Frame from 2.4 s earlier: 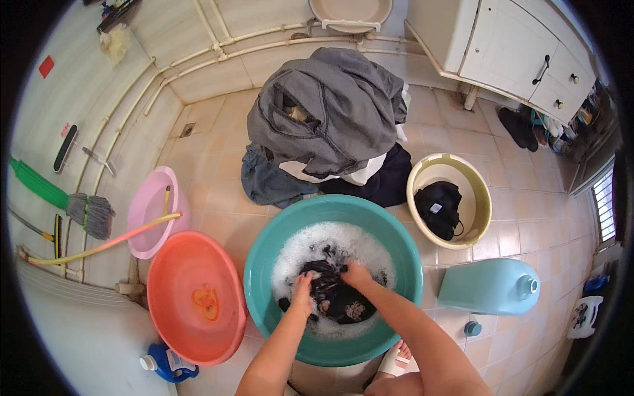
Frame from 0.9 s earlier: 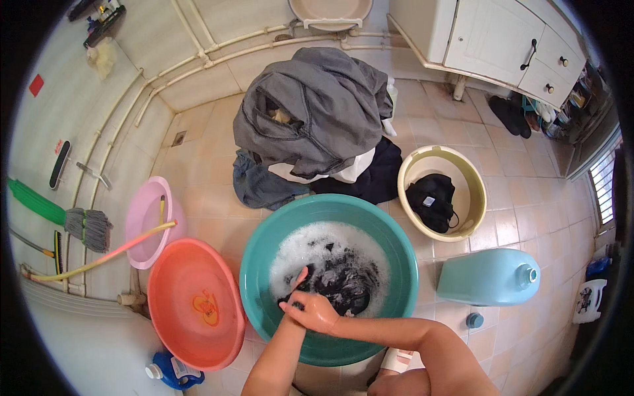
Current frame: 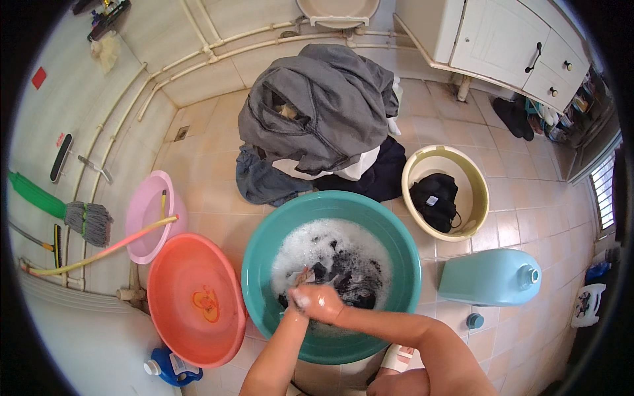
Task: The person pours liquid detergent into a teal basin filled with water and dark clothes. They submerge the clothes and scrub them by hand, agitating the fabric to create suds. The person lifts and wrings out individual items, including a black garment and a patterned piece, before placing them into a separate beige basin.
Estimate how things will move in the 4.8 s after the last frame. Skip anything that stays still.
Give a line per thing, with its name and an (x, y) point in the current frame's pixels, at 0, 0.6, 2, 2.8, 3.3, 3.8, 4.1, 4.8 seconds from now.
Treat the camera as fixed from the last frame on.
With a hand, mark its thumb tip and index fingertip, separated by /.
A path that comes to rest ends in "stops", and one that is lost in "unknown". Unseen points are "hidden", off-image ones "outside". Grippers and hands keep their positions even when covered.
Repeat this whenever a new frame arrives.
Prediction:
black patterned garment: (337, 283) (327, 286) (323, 279) (330, 281) (330, 282) (321, 271) (314, 277) (322, 274)
left hand: (300, 270)/(313, 263) (321, 298)/(305, 267) (286, 263)/(301, 259) (304, 266)/(306, 264) (298, 273)/(311, 273) (305, 276)/(284, 255) (296, 264)/(299, 256) (300, 269)/(295, 255)
right hand: (296, 292)/(300, 288) (321, 256)/(320, 243) (310, 276)/(310, 275) (336, 253)/(343, 248) (287, 304)/(297, 300) (331, 256)/(322, 235) (327, 272)/(315, 234) (337, 243)/(320, 245)

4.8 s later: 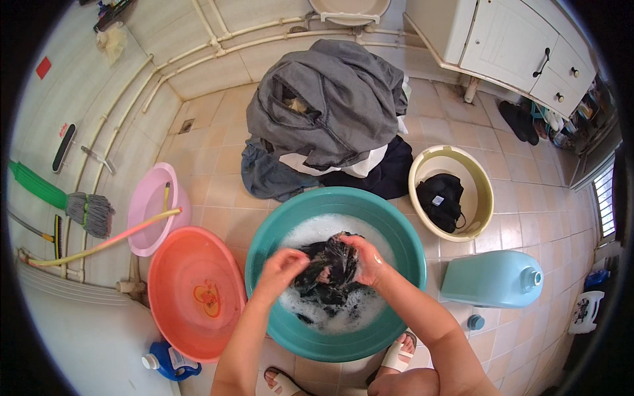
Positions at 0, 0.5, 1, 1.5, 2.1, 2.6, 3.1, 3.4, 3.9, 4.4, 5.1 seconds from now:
black patterned garment: (327, 271) (324, 255) (319, 252) (312, 253) (318, 264) (321, 266) (320, 262) (313, 258) (316, 277) (304, 261) (318, 264)
left hand: (305, 266)/(300, 252) (261, 249)/(269, 242) (285, 244)/(293, 237) (254, 243)/(256, 243) (260, 249)/(255, 243) (302, 288)/(288, 271) (279, 249)/(279, 251) (252, 250)/(252, 241) (311, 260)/(310, 249) (238, 240)/(254, 246) (274, 257)/(265, 247)
right hand: (343, 240)/(325, 242) (379, 240)/(377, 236) (315, 284)/(319, 271) (384, 235)/(377, 229) (367, 242)/(371, 234) (342, 247)/(346, 249) (345, 215)/(343, 221) (360, 214)/(363, 210) (305, 256)/(291, 229) (344, 248)/(350, 229) (357, 265)/(335, 241)

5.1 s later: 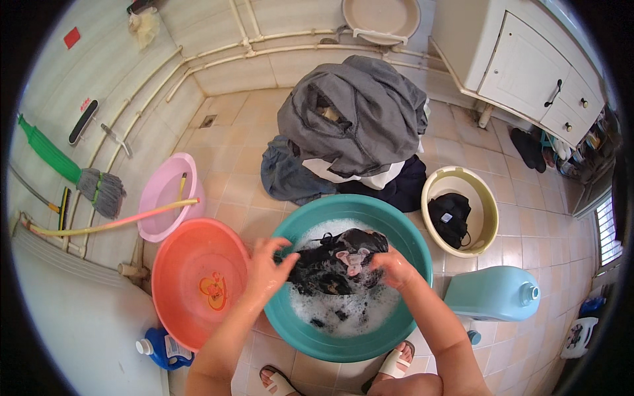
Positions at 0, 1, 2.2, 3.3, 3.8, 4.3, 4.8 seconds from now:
black patterned garment: (335, 263) (343, 264) (295, 259) (318, 270) (312, 255) (334, 269) (334, 274)
left hand: (293, 254)/(285, 244) (305, 247)/(308, 255) (178, 215)/(182, 217) (250, 288)/(241, 269) (238, 240)/(246, 244) (315, 295)/(308, 285) (306, 267)/(312, 266)
right hand: (372, 267)/(353, 244) (392, 248)/(394, 237) (422, 209)/(418, 195) (403, 255)/(407, 229) (397, 195)/(389, 195) (358, 269)/(356, 268) (346, 262)/(348, 258)

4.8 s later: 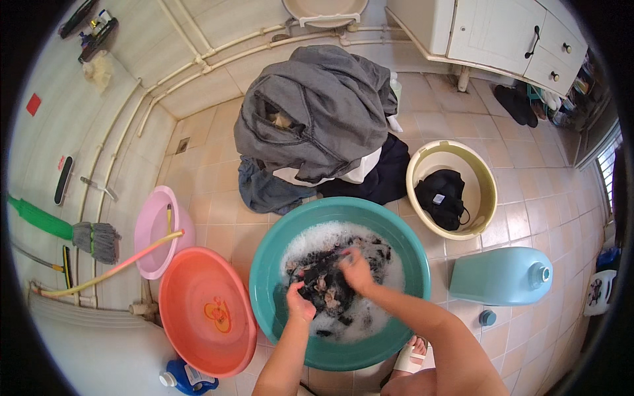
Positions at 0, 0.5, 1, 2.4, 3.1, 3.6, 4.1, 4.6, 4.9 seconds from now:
left hand: (300, 277)/(307, 274) (308, 277)/(321, 270) (309, 281)/(315, 277) (302, 269)/(310, 264) (308, 284)/(344, 290) (320, 279)/(323, 273) (296, 287)/(310, 277) (349, 300)/(343, 285) (341, 296)/(348, 295)
right hand: (338, 266)/(340, 261) (304, 307)/(308, 307) (320, 282)/(326, 277) (336, 251)/(343, 260) (314, 300)/(310, 284) (340, 263)/(348, 263) (296, 324)/(300, 315) (332, 267)/(329, 265) (342, 284)/(348, 268)

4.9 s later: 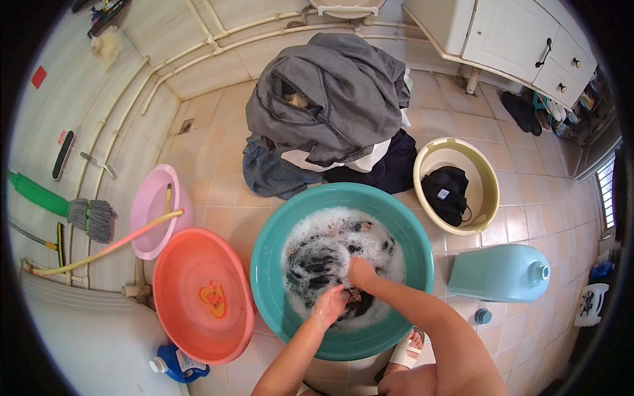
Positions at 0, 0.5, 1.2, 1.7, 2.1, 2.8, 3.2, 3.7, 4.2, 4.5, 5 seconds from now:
black patterned garment: (327, 267) (327, 275) (331, 265) (327, 276) (328, 279) (330, 289) (334, 280) (325, 283) (333, 288) (329, 270) (324, 271)
left hand: (343, 284)/(349, 284) (319, 275)/(330, 266) (355, 287)/(354, 281) (301, 262)/(317, 255) (320, 270)/(317, 259) (297, 268)/(311, 259) (311, 269)/(313, 260) (294, 265)/(308, 263) (307, 270)/(320, 264) (293, 268)/(296, 264) (303, 262)/(351, 267)
right hand: (342, 273)/(349, 257) (314, 322)/(316, 312) (337, 272)/(339, 265) (308, 309)/(309, 295) (331, 260)/(336, 259) (293, 325)/(289, 311) (340, 256)/(344, 242) (311, 291)/(317, 267) (323, 264)/(331, 253) (345, 269)/(360, 248) (330, 287)/(322, 252)

